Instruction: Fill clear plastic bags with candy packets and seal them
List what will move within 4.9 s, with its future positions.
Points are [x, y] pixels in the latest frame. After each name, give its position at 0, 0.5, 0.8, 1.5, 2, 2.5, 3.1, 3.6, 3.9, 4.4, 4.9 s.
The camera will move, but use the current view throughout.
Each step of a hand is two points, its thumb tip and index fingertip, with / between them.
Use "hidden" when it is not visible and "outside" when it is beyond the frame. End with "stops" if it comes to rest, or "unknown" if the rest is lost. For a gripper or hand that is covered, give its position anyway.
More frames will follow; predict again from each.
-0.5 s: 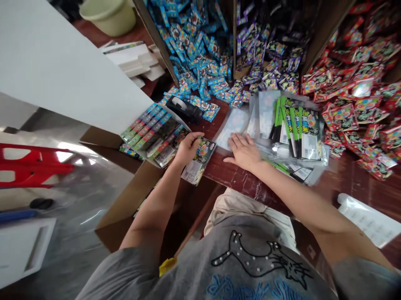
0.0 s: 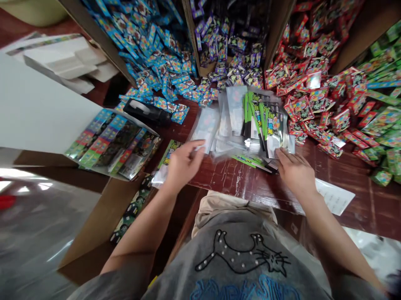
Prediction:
clear bag with green and black card: [274, 132] [255, 188] [259, 202] [253, 185] [248, 186] stops
blue candy packet: hidden hidden hidden hidden hidden [254, 143] [304, 194] [323, 191] [323, 191] [323, 191] [318, 194]
purple candy packet: hidden hidden hidden hidden [236, 72] [264, 127] [297, 193] stops
red candy packet: [330, 148] [330, 148] [330, 148] [330, 148] [330, 148] [330, 148] [330, 148] [330, 148] [342, 155] [369, 170] [310, 201]
green candy packet: [381, 177] [381, 177] [381, 177] [381, 177] [381, 177] [381, 177] [381, 177] [386, 177] [388, 177] [398, 227] [332, 209]
left hand: [202, 149]/[204, 144] [261, 189]/[267, 180] [263, 211]/[266, 193] [212, 143]/[215, 131] [180, 121]/[194, 106] [225, 161]/[253, 134] [273, 197]/[294, 178] [305, 186]/[316, 174] [336, 154]/[343, 154] [366, 175]/[370, 168] [299, 212]/[313, 187]
right hand: [278, 161]/[277, 150] [268, 184]/[274, 160] [272, 201]/[273, 201] [258, 174]/[262, 171] [241, 82]/[238, 67] unknown

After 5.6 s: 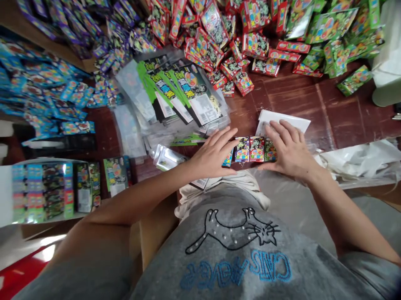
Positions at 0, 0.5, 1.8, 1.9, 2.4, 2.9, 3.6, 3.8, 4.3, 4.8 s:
clear bag with green and black card: [182, 168] [184, 174] [199, 167] [200, 167] [198, 164] [202, 164] [203, 166] [201, 162] [205, 161] [209, 158]
blue candy packet: [228, 157] [215, 156] hidden hidden hidden hidden hidden hidden hidden hidden
purple candy packet: [242, 150] [233, 155] [228, 163] [229, 163] [233, 154] [228, 160] hidden hidden hidden hidden
red candy packet: [257, 149] hidden hidden hidden [247, 155] [242, 158] [235, 162] [230, 158] hidden hidden
green candy packet: [270, 150] [265, 147] [265, 147] [265, 147] [265, 147] [265, 147] [248, 151] [243, 152] [233, 155] [234, 151]
left hand: [232, 172]/[238, 145] [193, 183]/[196, 159] [213, 179]/[213, 154] [213, 179]/[214, 154] [214, 177]/[211, 151] [215, 176]/[215, 150] [215, 178]/[215, 153] [215, 175]/[212, 149] [219, 173]/[218, 148] [221, 169]/[216, 143]
right hand: [255, 168]/[260, 129] [226, 166]/[226, 145] [235, 170]/[225, 153] [235, 169]/[224, 154] [236, 166]/[231, 149] [230, 172]/[221, 152] [236, 178]/[223, 156] [231, 174]/[221, 145] [241, 166]/[229, 149] [245, 160]/[234, 141]

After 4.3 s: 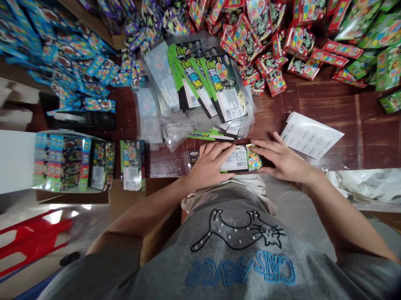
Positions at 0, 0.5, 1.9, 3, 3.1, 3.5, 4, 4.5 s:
clear bag with green and black card: [221, 158] [227, 156] [244, 179] [252, 168] stops
white label sheet: [312, 135] [312, 135] [312, 135] [312, 132] [325, 130] [332, 136] [323, 129] [315, 127]
left hand: [232, 173]/[236, 147] [235, 169]/[236, 142] [242, 151]/[240, 145] [284, 148]/[296, 126] [297, 139]/[314, 115] [316, 126]/[313, 124] [310, 116]/[299, 121] [301, 116]/[293, 117]
right hand: [257, 169]/[248, 150] [265, 165]/[258, 143] [264, 161]/[263, 151] [315, 135]/[323, 121] [322, 135]/[329, 121] [340, 135]/[333, 140] [344, 134]/[338, 131] [349, 124]/[332, 132]

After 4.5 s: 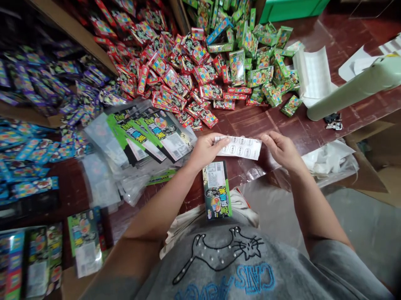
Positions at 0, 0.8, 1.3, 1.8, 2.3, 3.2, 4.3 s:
clear bag with green and black card: [217, 190] [217, 190] [217, 190] [220, 202] [213, 210] [197, 212] [186, 229]
white label sheet: [239, 148] [236, 145] [236, 137] [237, 143] stops
left hand: [231, 141]/[229, 141] [229, 139]/[228, 139] [222, 153]/[222, 139] [212, 180]/[216, 178] [209, 192]/[206, 180] [187, 208]/[175, 192] [178, 201]/[182, 199]
right hand: [259, 139]/[258, 144] [255, 138]/[252, 125] [250, 150]/[254, 121] [216, 181]/[209, 149] [213, 190]/[203, 160] [202, 198]/[215, 165] [190, 201]/[190, 164]

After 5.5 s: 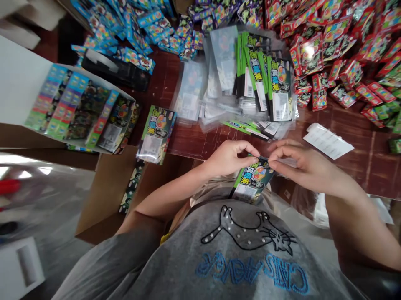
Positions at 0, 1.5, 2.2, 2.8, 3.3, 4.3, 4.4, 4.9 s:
clear bag with green and black card: [253, 180] [152, 136] stops
clear bag with green and black card: [281, 90] [281, 89] [243, 148] [221, 141] [218, 144] [223, 155] [219, 144] [224, 139]
left hand: [259, 161]/[258, 159] [244, 114]/[241, 109] [245, 149]/[252, 141] [222, 141]/[226, 141] [228, 129]/[224, 138] [233, 161]/[232, 151] [226, 141]/[225, 137] [196, 107]/[179, 85]
right hand: [272, 165]/[272, 166] [280, 129]/[272, 113] [258, 133]/[262, 122] [230, 126]/[229, 110] [229, 121]/[227, 100] [240, 136]/[241, 142] [237, 125]/[235, 124] [227, 129]/[233, 130]

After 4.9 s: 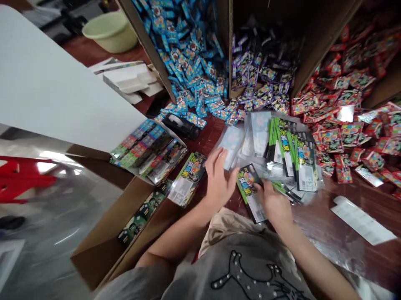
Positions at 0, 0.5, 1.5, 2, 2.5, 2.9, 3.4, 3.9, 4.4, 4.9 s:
clear bag with green and black card: [253, 193] [249, 192] [249, 192] [249, 192] [253, 198] [262, 205] [269, 209] [271, 215] [287, 216] [281, 216]
blue candy packet: hidden hidden [320, 223] [307, 227] [304, 225] [306, 218] [303, 227] hidden hidden hidden
purple candy packet: hidden [277, 103] [324, 232] [319, 232] [325, 237] [318, 232] [317, 242] [309, 237] hidden hidden
left hand: [237, 166]/[229, 149] [227, 119]/[216, 112] [303, 233]/[327, 204] [296, 234]/[314, 213] [250, 210]/[267, 196] [262, 220]/[277, 199] [271, 224]/[284, 202] [273, 230]/[289, 210] [300, 226]/[317, 212] [361, 180]/[371, 187]
right hand: [257, 185]/[261, 184] [271, 100]/[279, 99] [313, 250]/[336, 217] [331, 232]/[336, 236] [312, 257]/[324, 211] [302, 229]/[308, 206] [301, 241]/[304, 216] [310, 254]/[310, 224] [348, 236]/[355, 217] outside

